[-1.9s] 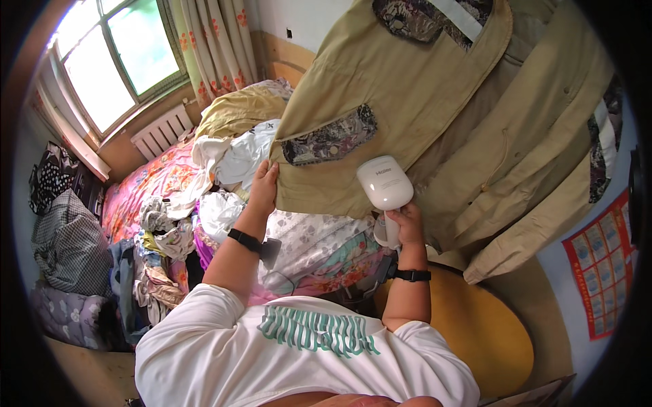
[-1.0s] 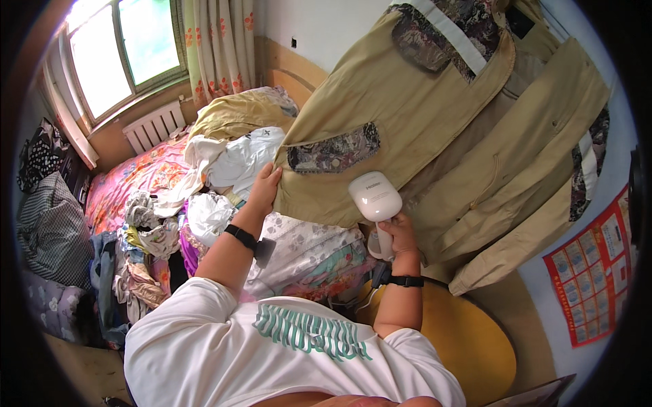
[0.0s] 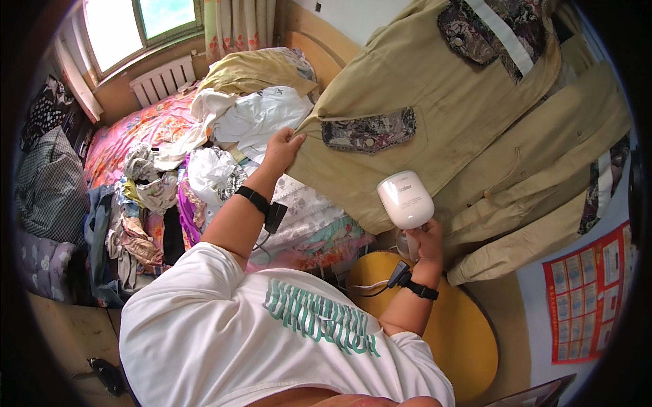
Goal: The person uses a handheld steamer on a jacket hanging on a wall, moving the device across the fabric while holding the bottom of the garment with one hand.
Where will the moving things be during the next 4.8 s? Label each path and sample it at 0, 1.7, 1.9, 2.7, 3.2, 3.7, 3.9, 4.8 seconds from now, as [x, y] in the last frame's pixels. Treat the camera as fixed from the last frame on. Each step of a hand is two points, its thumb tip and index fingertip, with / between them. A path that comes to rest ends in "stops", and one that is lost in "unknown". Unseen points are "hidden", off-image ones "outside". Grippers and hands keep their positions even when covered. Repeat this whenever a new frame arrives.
white handheld garment steamer: [406, 208] [412, 230] [416, 232] [410, 221] [406, 219] [402, 212] [394, 209] [406, 202]
khaki jacket with patterned patches: [479, 137] [502, 142] [504, 145] [488, 139] [484, 142] [489, 144] [489, 142] [493, 136]
left hand: [303, 135]/[299, 140] [364, 169]/[366, 176] [357, 160]/[365, 165] [322, 157]/[325, 157] [311, 145]/[320, 133] [318, 152]/[324, 141] [324, 151]/[326, 143] [319, 140]/[322, 141]
right hand: [406, 229]/[410, 214] [410, 255]/[414, 238] [413, 255]/[417, 240] [404, 238]/[412, 226] [402, 237]/[409, 226] [395, 223]/[403, 216] [386, 218]/[394, 211] [395, 206]/[404, 206]

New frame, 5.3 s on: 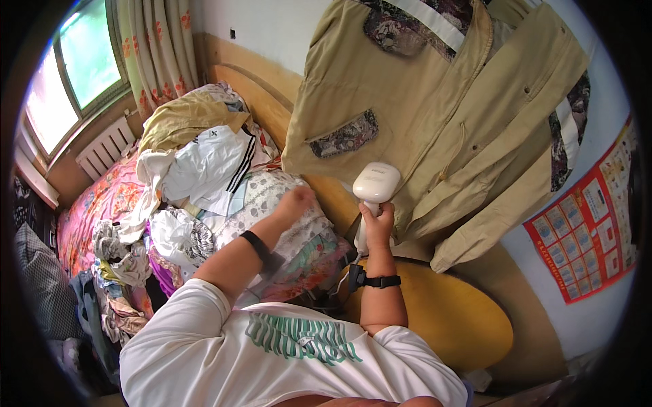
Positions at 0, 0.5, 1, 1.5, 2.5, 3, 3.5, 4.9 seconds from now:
white handheld garment steamer: [373, 196] [359, 200] [341, 204] [345, 224] [357, 199] [352, 193] [347, 204] [338, 232]
khaki jacket with patterned patches: [443, 122] [443, 122] [443, 120] [439, 123] [447, 107] [449, 105] [445, 110] [439, 135]
left hand: [311, 200]/[309, 192] [365, 211]/[365, 208] [347, 224]/[345, 209] [339, 244]/[347, 232] [355, 220]/[354, 199] [349, 214]/[347, 193] [345, 222]/[344, 203] [330, 252]/[336, 239]
right hand: [361, 205]/[372, 202] [365, 215]/[370, 204] [375, 210]/[374, 209] [376, 251]/[378, 246] [413, 151]/[417, 151] [421, 161]/[431, 147] [385, 215]/[388, 209] [362, 253]/[366, 248]

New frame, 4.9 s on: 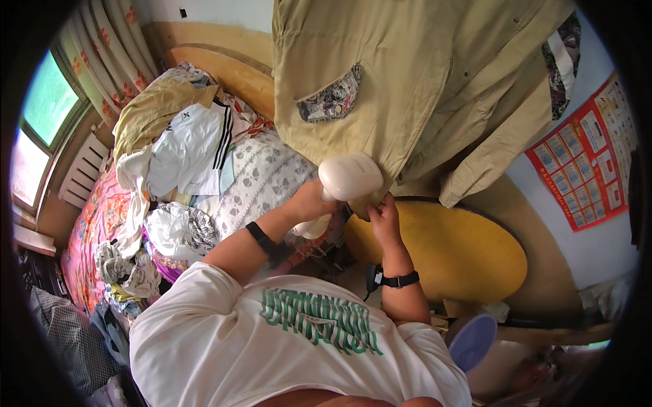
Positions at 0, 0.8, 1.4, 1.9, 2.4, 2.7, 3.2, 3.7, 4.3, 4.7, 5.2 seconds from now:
white handheld garment steamer: [342, 185] [365, 176] [373, 161] [362, 185] [379, 159] [370, 173] [351, 193] [353, 206] [346, 194] [357, 195] [342, 191]
left hand: [339, 208]/[342, 193] [356, 196]/[359, 175] [368, 187]/[363, 162] [354, 205]/[356, 179] [372, 184]/[371, 158] [363, 198]/[364, 173] [345, 212]/[346, 191] [348, 225]/[347, 205] [342, 213]/[342, 194] [350, 216]/[351, 197] [342, 208]/[339, 188]
right hand: [370, 202]/[372, 196] [371, 208]/[374, 207] [373, 212]/[376, 213] [374, 213]/[377, 217] [376, 213]/[377, 217] [379, 214]/[379, 217] [383, 216]/[384, 217] [391, 214]/[395, 209] [395, 220]/[394, 215] [399, 220]/[398, 219] [416, 222]/[412, 215]

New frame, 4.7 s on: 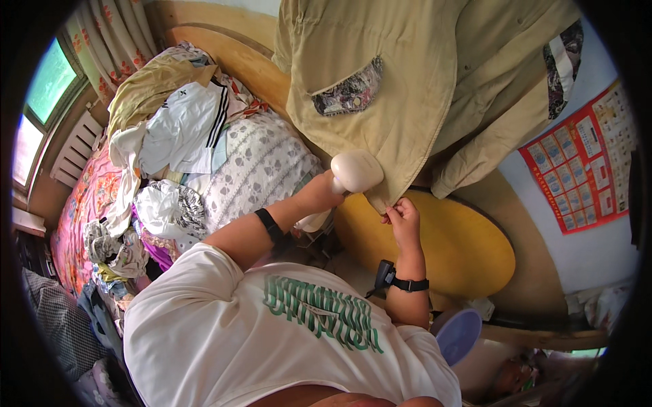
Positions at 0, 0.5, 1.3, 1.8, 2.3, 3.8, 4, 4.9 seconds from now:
white handheld garment steamer: [348, 179] [334, 174] [356, 178] [385, 154] [390, 148] [379, 161] [388, 143] [371, 154]
left hand: [340, 199]/[343, 181] [333, 191]/[330, 171] [349, 197]/[355, 175] [377, 175]/[380, 151] [382, 172]/[383, 147] [374, 185]/[371, 166] [389, 168]/[383, 151] [369, 182]/[364, 165]
right hand: [389, 207]/[388, 206] [405, 210]/[403, 203] [395, 202]/[394, 187] [386, 206]/[386, 196] [381, 209]/[382, 198] [387, 212]/[389, 209] [386, 212]/[387, 207] [390, 195]/[384, 194]

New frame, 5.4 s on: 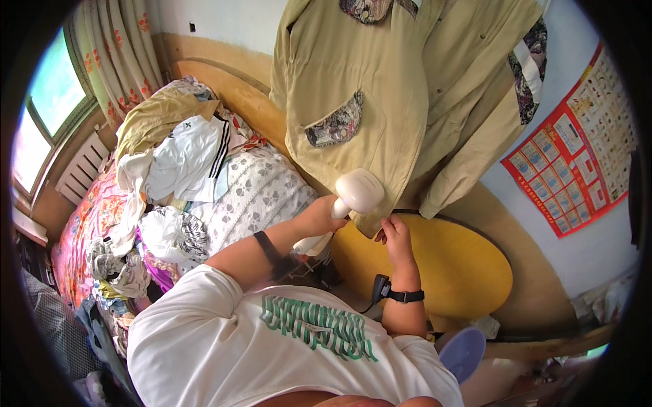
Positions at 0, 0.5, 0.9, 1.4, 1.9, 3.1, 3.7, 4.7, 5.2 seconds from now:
white handheld garment steamer: [349, 200] [326, 202] [317, 198] [339, 205] [338, 205] [369, 201] [365, 194] [380, 180] [357, 200]
left hand: [344, 222]/[343, 205] [322, 220]/[322, 208] [315, 217]/[315, 206] [333, 226]/[337, 210] [330, 224]/[331, 210] [359, 221]/[362, 206] [358, 215]/[361, 199] [374, 204]/[374, 187] [350, 220]/[352, 204]
right hand: [383, 217]/[380, 222] [392, 217]/[390, 221] [391, 216]/[393, 212] [393, 216]/[390, 217] [399, 220]/[400, 218] [396, 225]/[400, 209] [394, 225]/[398, 210] [388, 227]/[391, 213] [385, 226]/[386, 214]

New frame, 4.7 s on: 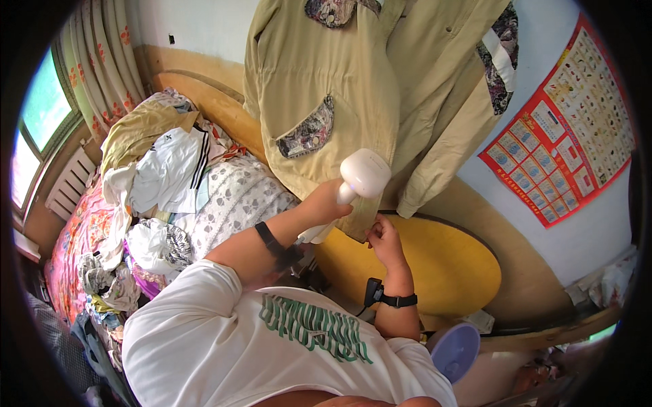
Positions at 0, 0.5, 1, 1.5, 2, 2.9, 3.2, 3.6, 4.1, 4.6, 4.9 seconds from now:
white handheld garment steamer: [354, 184] [333, 205] [337, 178] [341, 149] [335, 181] [340, 184] [333, 191] [338, 178] [331, 166] [342, 160] [363, 169]
khaki jacket with patterned patches: [389, 86] [392, 89] [392, 87] [393, 89] [394, 85] [392, 79] [397, 82] [388, 87] [379, 78] [387, 67] [387, 67]
left hand: [349, 209]/[349, 191] [327, 225]/[329, 209] [333, 201]/[330, 185] [346, 174]/[339, 157] [337, 201]/[325, 183] [282, 168]/[269, 150] [269, 151]/[264, 144] [244, 149]/[241, 153] [239, 139]/[233, 135] [303, 91]/[302, 84] [381, 64]/[376, 56]
right hand: [367, 231]/[370, 216] [364, 229]/[365, 218] [366, 230]/[366, 224] [365, 226]/[366, 220] [366, 212]/[367, 208] [331, 194]/[333, 189] [325, 200]/[328, 194] [328, 188]/[335, 183] [327, 178]/[332, 170] [338, 174]/[341, 162] [361, 183]/[360, 172]

